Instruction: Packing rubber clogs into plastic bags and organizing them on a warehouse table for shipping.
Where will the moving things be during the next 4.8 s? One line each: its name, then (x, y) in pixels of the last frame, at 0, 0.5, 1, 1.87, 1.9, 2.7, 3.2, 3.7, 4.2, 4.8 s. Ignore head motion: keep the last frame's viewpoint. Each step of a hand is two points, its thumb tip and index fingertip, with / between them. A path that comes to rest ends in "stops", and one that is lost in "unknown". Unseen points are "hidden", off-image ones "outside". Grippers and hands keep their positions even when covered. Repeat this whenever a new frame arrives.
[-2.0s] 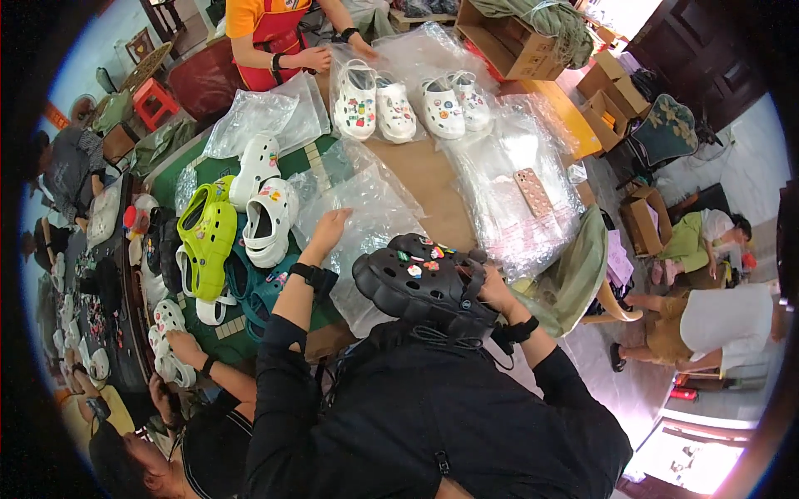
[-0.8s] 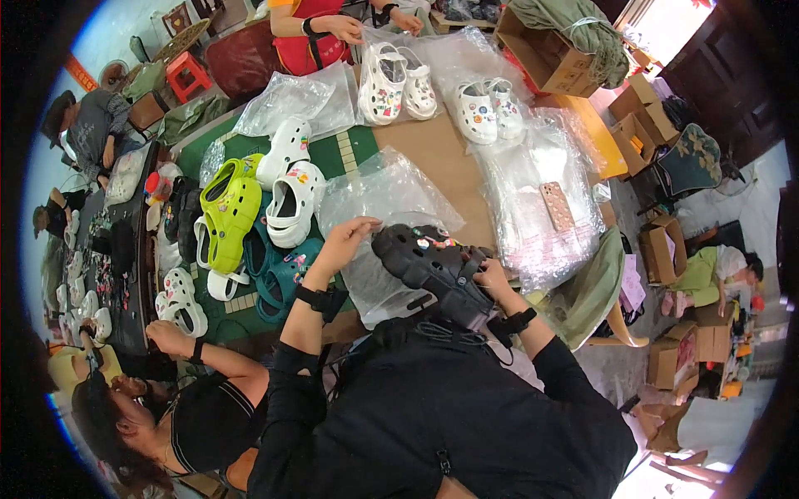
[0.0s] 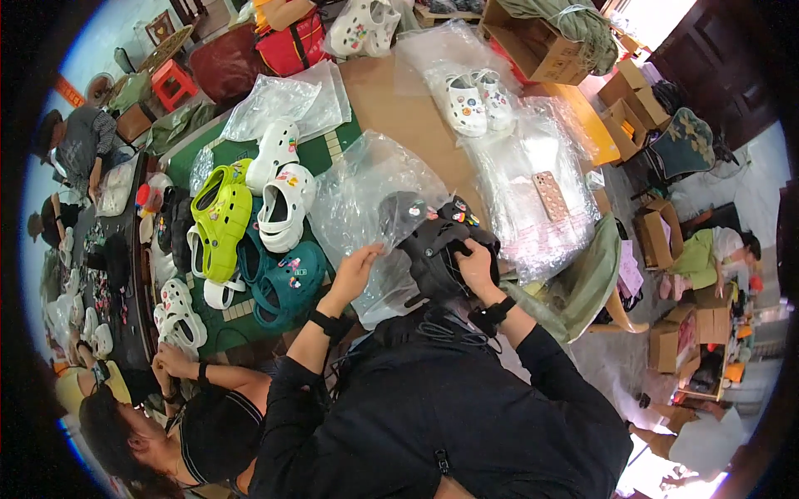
pair of black clogs with charms: (439, 243) (448, 244) (463, 223) (423, 260) (420, 258) (420, 226) (436, 235) (446, 246) (445, 244) (410, 231)
clear plastic shoe bag: (372, 200) (373, 203) (372, 194) (372, 189) (370, 190) (362, 202) (377, 227) (393, 225) (398, 226) (401, 230)
left hand: (377, 257)/(384, 250) (381, 245)/(382, 234) (335, 195)/(332, 199) (371, 219)/(376, 211) (371, 220)/(375, 212) (408, 220)/(414, 199) (425, 249)/(438, 230) (425, 222)/(421, 200) (439, 211)/(438, 207) (457, 240)/(466, 230)
right hand: (457, 254)/(459, 240) (461, 254)/(462, 237) (478, 233)/(482, 220) (460, 257)/(445, 241) (458, 256)/(443, 239) (427, 254)/(422, 240) (428, 260)/(423, 246) (435, 273)/(429, 262) (432, 280)/(422, 269) (421, 272)/(416, 260)

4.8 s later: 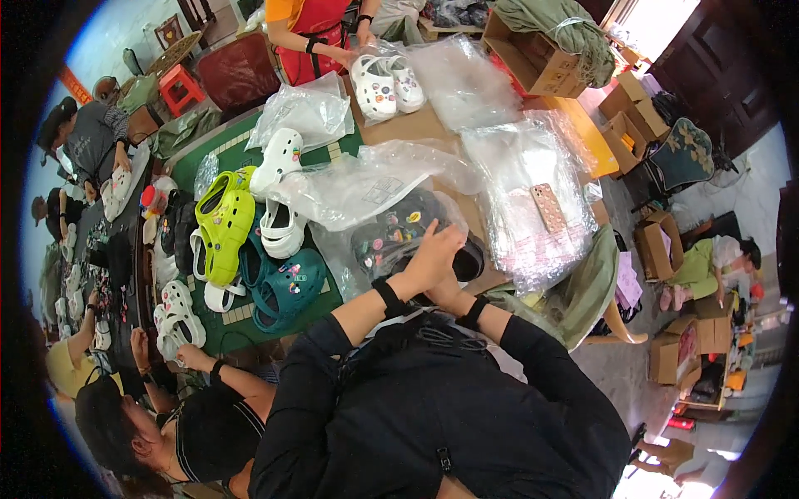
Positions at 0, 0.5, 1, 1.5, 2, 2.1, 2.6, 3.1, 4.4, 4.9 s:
pair of black clogs with charms: (409, 240) (421, 239) (427, 254) (432, 248) (409, 248) (408, 248) (415, 222) (401, 221) (393, 215) (378, 220)
clear plastic shoe bag: (399, 237) (395, 227) (397, 244) (391, 243) (380, 238) (381, 237) (376, 221) (373, 209) (356, 223) (351, 228)
left hand: (454, 248)/(464, 239) (405, 257)/(391, 232) (379, 247)/(378, 245) (406, 263)/(396, 247) (365, 265)/(354, 257) (367, 271)/(360, 269) (382, 246)/(392, 249) (359, 216)/(367, 222) (344, 262)/(355, 261) (324, 261)/(334, 261)
right hand: (419, 280)/(414, 268) (429, 252)/(430, 236) (435, 247)/(440, 230) (431, 236)/(432, 222) (413, 236)/(415, 225) (411, 233)/(413, 222) (428, 205)/(426, 189) (412, 228)/(421, 209) (362, 264)/(371, 248) (395, 274)/(390, 261)

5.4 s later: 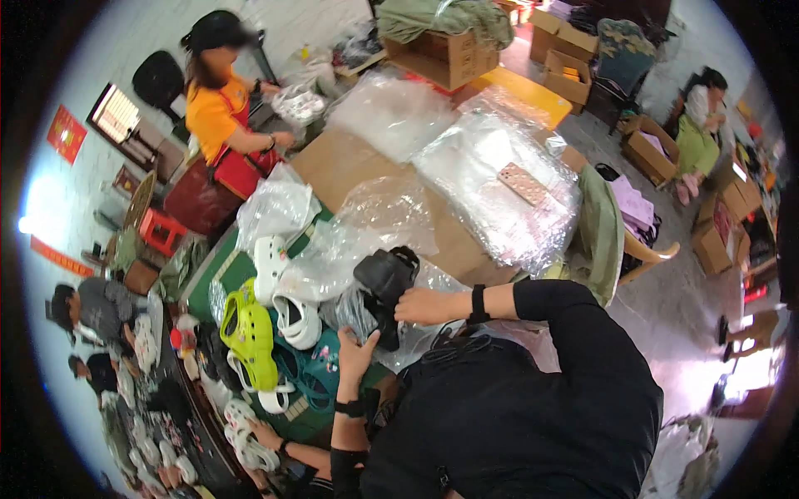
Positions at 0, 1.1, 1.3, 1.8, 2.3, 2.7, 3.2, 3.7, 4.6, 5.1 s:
pair of black clogs with charms: (378, 293) (395, 308) (390, 317) (385, 316) (394, 316) (399, 320) (397, 321) (398, 328) (402, 331) (384, 330)
clear plastic shoe bag: (358, 309) (384, 330) (379, 340) (370, 336) (379, 343) (381, 347) (372, 345) (372, 350) (379, 336) (382, 325)
left hand: (371, 338)/(349, 331) (335, 318)/(339, 318) (347, 328)/(348, 321) (404, 362)/(397, 360) (363, 369)/(361, 363) (363, 374)/(360, 361) (401, 375)/(393, 362) (388, 377)/(377, 371) (363, 377)/(359, 365) (339, 370)/(336, 363)
right hand: (410, 323)/(406, 318) (410, 283)/(425, 268) (406, 301)/(409, 294) (400, 311)/(400, 299) (424, 296)/(414, 287) (432, 309)/(428, 293) (434, 310)/(425, 297) (430, 320)/(412, 307) (414, 288)/(409, 284) (416, 245)/(414, 245)

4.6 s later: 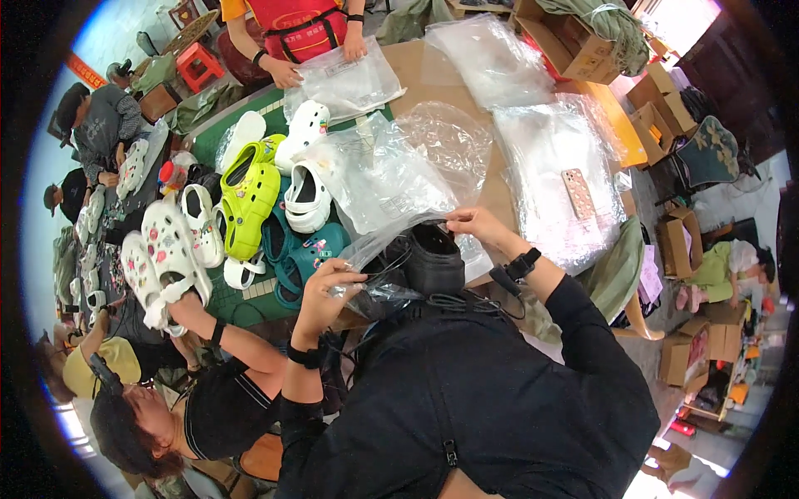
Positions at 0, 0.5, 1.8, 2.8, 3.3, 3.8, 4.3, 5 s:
pair of black clogs with charms: (418, 262) (414, 254) (384, 288) (443, 246) (432, 239) (400, 275) (411, 256) (405, 258)
clear plastic shoe bag: (393, 256) (413, 248) (381, 283) (439, 236) (433, 227) (404, 261) (413, 256) (405, 262)
left hand: (359, 291)/(362, 277) (340, 272)/(343, 264) (345, 280)/(350, 273) (318, 347)/(308, 327) (428, 412)/(441, 405) (345, 347)/(301, 299) (297, 287)/(303, 281) (342, 335)/(348, 305)
right hand: (448, 226)/(442, 220) (486, 188)/(485, 187) (436, 235)/(426, 217) (533, 173)/(536, 171) (501, 146)/(504, 146) (485, 170)/(479, 163) (515, 222)/(509, 214) (498, 282)/(502, 284)

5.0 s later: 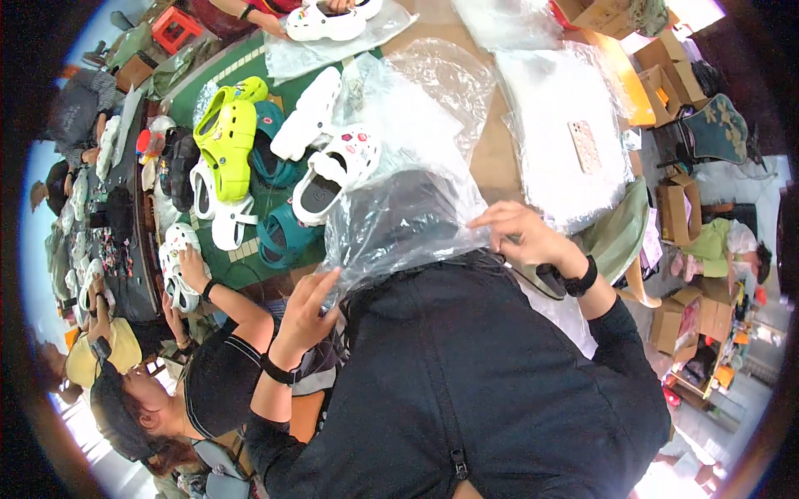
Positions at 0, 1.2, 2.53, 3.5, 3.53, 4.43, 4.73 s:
pair of black clogs with charms: (399, 222) (403, 192) (548, 17) (467, 16) stops
clear plastic shoe bag: (399, 227) (418, 192) (551, 9) (466, 11) stops
crinkled transparent plastic bag: (446, 85) (446, 85) (446, 85) (446, 85) (439, 87) (508, 117) (505, 129)
left hand: (334, 303)/(338, 272) (376, 237)/(357, 189) (403, 255)/(399, 227) (407, 267)/(402, 236) (407, 266)/(403, 234) (379, 219)/(381, 205) (322, 195)/(306, 179)
right hand: (503, 245)/(506, 247) (407, 226)/(375, 178) outside (424, 87)/(427, 72) (421, 102)/(423, 83) (514, 100)/(497, 98) (518, 81)/(502, 80)

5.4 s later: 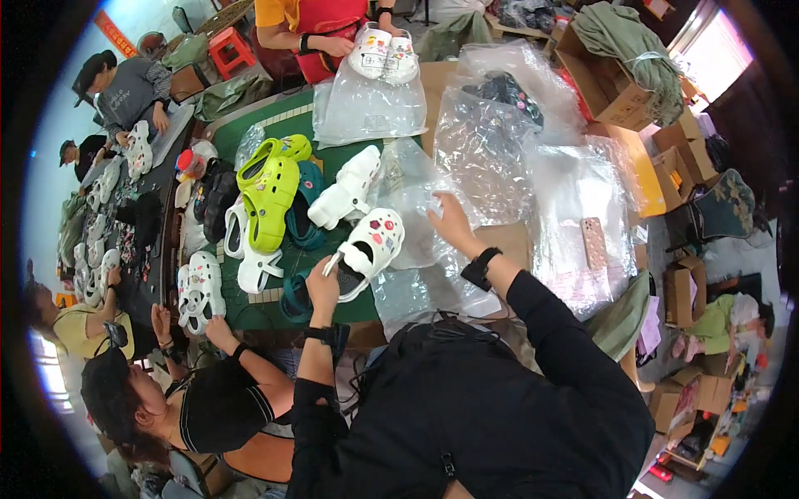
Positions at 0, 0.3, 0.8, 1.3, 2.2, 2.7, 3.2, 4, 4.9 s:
white clog with red flower charms: (366, 252) (387, 260) (412, 249) (415, 247) (456, 248) stops
white clog with pink star charm: (346, 187) (346, 187) (346, 187) (355, 182) (407, 254) (407, 254) (410, 255) (409, 251) (404, 256)
small crumpled clear plastic bag: hidden hidden hidden hidden (413, 269) (413, 269) (413, 269) (416, 281) (434, 262)
left hand: (335, 266)/(332, 258) (361, 275)/(357, 262) (365, 254)/(350, 228) (341, 223)/(325, 190) (403, 301)/(398, 289) (405, 300)/(397, 290) (406, 299)/(397, 290) (409, 298)/(395, 291) (407, 300)/(389, 276)
right hand: (431, 209)/(438, 192) (390, 215)/(395, 204) (416, 243)/(418, 223) (400, 283)/(429, 243) (480, 268)/(478, 247) (436, 319)/(417, 300) (438, 309)/(414, 298) (418, 283)/(416, 277) (472, 250)/(463, 241)

